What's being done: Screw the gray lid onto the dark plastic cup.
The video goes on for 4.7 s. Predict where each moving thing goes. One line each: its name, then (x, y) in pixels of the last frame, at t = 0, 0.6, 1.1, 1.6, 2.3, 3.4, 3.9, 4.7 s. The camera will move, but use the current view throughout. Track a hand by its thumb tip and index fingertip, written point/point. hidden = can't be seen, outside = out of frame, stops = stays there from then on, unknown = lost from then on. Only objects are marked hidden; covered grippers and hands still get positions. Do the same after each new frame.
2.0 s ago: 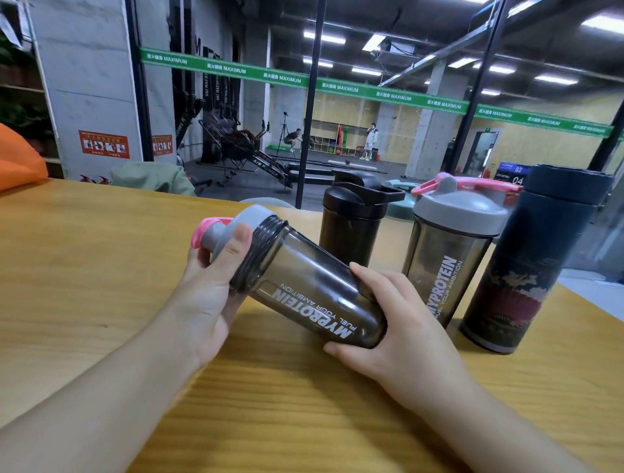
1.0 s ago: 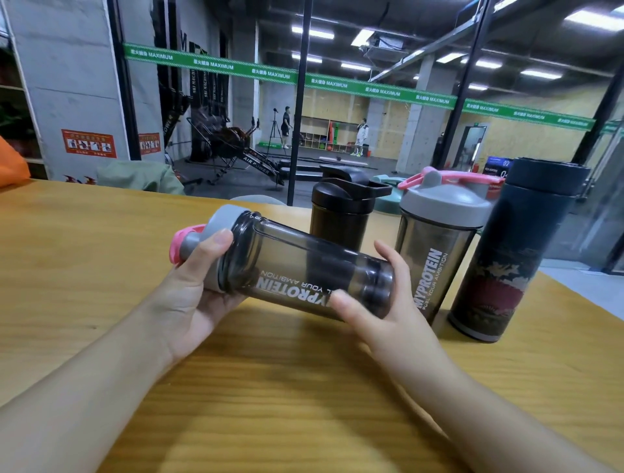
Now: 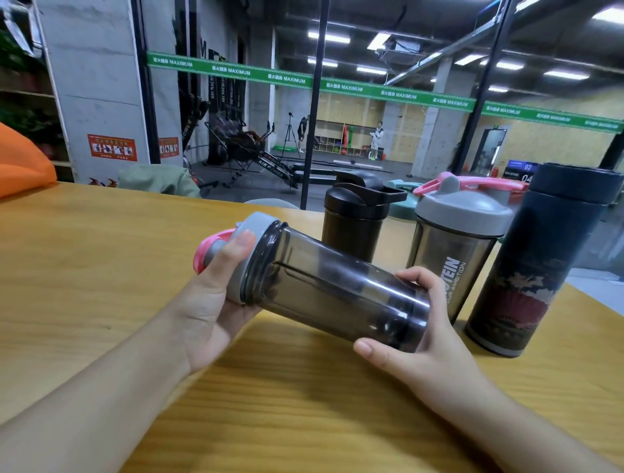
smoky shaker cup with gray and pink lid: (314, 284) (315, 286) (305, 284) (304, 286) (299, 285) (301, 284) (297, 280) (292, 281)
left hand: (258, 238)/(276, 237) (249, 226)/(263, 230) (244, 234)/(249, 246) (255, 233)/(268, 250) (238, 232)/(245, 244) (240, 228)/(241, 252) (235, 227)/(231, 251) (229, 226)/(229, 245)
right hand: (362, 358)/(390, 275) (372, 348)/(368, 291) (356, 351)/(386, 260) (363, 328)/(366, 306) (352, 361)/(378, 268) (356, 357)/(382, 264) (361, 354)/(381, 269) (353, 354)/(392, 252)

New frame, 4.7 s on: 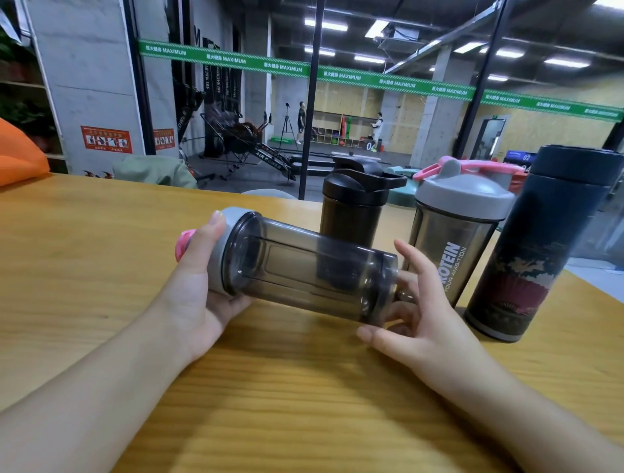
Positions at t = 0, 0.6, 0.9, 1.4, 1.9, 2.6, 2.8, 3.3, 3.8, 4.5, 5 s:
smoky shaker cup with gray and pink lid: (291, 267) (296, 271) (303, 275) (294, 266) (306, 273) (298, 269) (297, 268) (296, 267) (307, 266) (310, 278) (319, 264)
left hand: (225, 213)/(226, 232) (235, 216)/(234, 225) (246, 217)/(255, 225) (235, 212)/(240, 230) (249, 217)/(249, 224) (234, 216)/(255, 225) (236, 213)/(235, 221) (236, 215)/(240, 218) (258, 216)/(273, 220) (249, 224)/(262, 233) (242, 216)/(254, 214)
right hand: (353, 340)/(391, 237) (365, 333)/(375, 265) (394, 289)/(362, 311) (356, 343)/(382, 246) (380, 306)/(380, 290) (358, 347)/(383, 244) (356, 346)/(380, 248) (366, 333)/(376, 255) (395, 271)/(368, 292) (366, 337)/(374, 266) (379, 338)/(387, 273)

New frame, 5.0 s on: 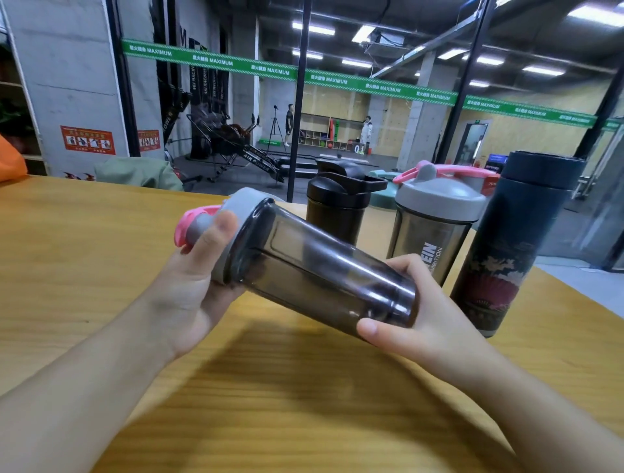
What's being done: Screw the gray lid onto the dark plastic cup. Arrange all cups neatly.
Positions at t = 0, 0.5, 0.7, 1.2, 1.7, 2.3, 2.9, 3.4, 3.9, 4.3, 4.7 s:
smoky shaker cup with gray and pink lid: (302, 264) (334, 233) (366, 230) (501, 288) (608, 312) (573, 295) (579, 297) (589, 299) (594, 297) stops
smoky shaker cup with gray and pink lid: (431, 230) (431, 230) (431, 230) (431, 230) (433, 245) (421, 239) (438, 255) (446, 251) (569, 305) outside outside
left hand: (227, 218)/(240, 217) (326, 241)/(309, 195) (348, 288)/(329, 195) (467, 309)/(448, 241) (451, 311)/(386, 245) (447, 297)/(376, 248) (456, 310)/(413, 270) (471, 318)/(418, 255) (565, 412)/(533, 321) (608, 412)/(540, 312) (489, 330)/(486, 307)
right hand: (359, 335)/(368, 273) (332, 342)/(357, 237) (346, 333)/(375, 253) (439, 352)/(499, 292) (542, 321)/(607, 309) (519, 318)/(588, 296) (530, 321)/(584, 304) (565, 316)/outside (621, 324)/(558, 265) outside outside

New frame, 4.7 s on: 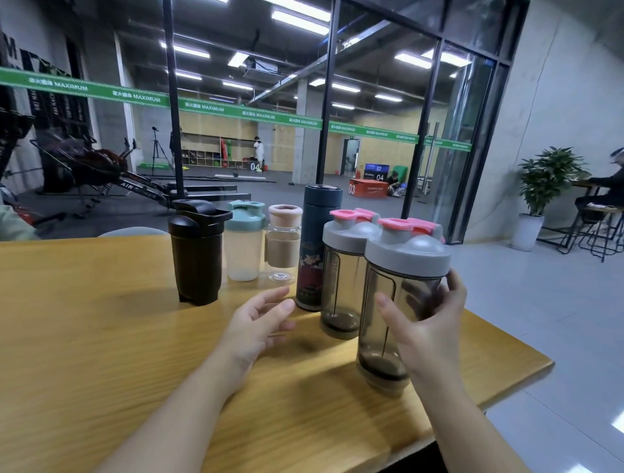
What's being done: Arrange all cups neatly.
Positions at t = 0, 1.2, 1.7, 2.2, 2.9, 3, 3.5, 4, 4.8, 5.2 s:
glass bottle with pale pink lid: (283, 244) (283, 244) (283, 244) (289, 249) (273, 281) (273, 290) (286, 307) (288, 304) (294, 302) (293, 301)
left hand: (292, 304)/(292, 290) (291, 282)/(286, 257) (280, 227)/(288, 201) (293, 227)/(288, 217) (292, 235)/(284, 211) (296, 238)/(287, 221) (322, 248)/(280, 256) (313, 278)/(284, 261) (316, 276)/(272, 248) (314, 265)/(268, 223)
right hand: (368, 299)/(435, 261) (385, 312)/(419, 278) (381, 316)/(420, 282) (379, 315)/(420, 282) (381, 314)/(416, 283) (380, 314)/(417, 282) (383, 314)/(418, 281) (383, 313)/(414, 280) (384, 312)/(416, 279) (420, 284)/(453, 255)

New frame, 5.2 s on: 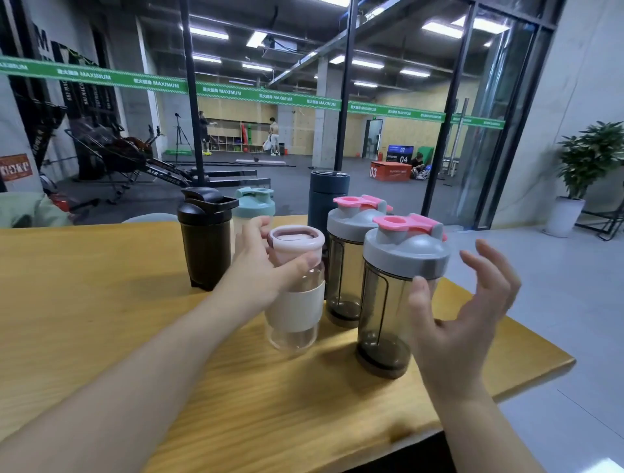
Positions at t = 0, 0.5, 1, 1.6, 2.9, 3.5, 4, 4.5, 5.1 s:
glass bottle with pale pink lid: (294, 291) (293, 259) stops
frosted shaker with teal lid: (253, 210) (253, 210) (253, 210) (262, 224) (248, 181) (202, 255) (264, 314) (320, 325) (326, 329)
left hand: (314, 255)/(269, 212) (308, 216)/(297, 205) (255, 188)/(254, 176) (276, 195)/(272, 192) (249, 123)/(262, 115) (205, 184)/(213, 153) (252, 242)/(258, 208) (321, 272)/(332, 238) (340, 293)/(330, 261)
right hand: (420, 278)/(457, 248) (320, 200)/(313, 191) (319, 204)/(317, 199) (320, 203)/(316, 199) (334, 198)/(319, 195) (330, 203)/(318, 198) stops

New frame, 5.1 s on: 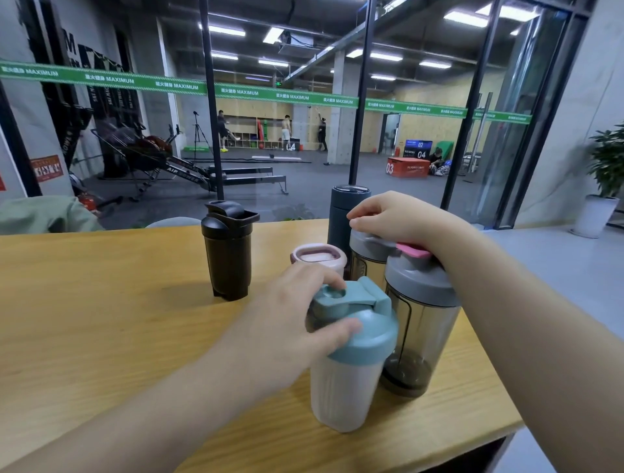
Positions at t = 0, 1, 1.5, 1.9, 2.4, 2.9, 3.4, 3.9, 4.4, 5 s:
black shaker bottle: (229, 251) (229, 251) (229, 251) (232, 252) (232, 255) (231, 257) (273, 265) (284, 266) stops
left hand: (364, 325)/(355, 291) (280, 283)/(265, 242) (251, 225)/(229, 191) (235, 239)/(243, 209) (256, 245)/(252, 201) (252, 255)/(258, 203) (289, 260)/(288, 204) (295, 263)/(302, 207) (293, 271)/(295, 196) (251, 274)/(266, 210)
right hand: (351, 221)/(340, 219) (349, 221)/(340, 219) (349, 221)/(339, 219) (349, 222)/(339, 218) (349, 222)/(339, 218) (349, 221)/(339, 218) (348, 221)/(339, 217) (348, 221)/(339, 219) (348, 221)/(340, 217) (341, 199)/(334, 200)

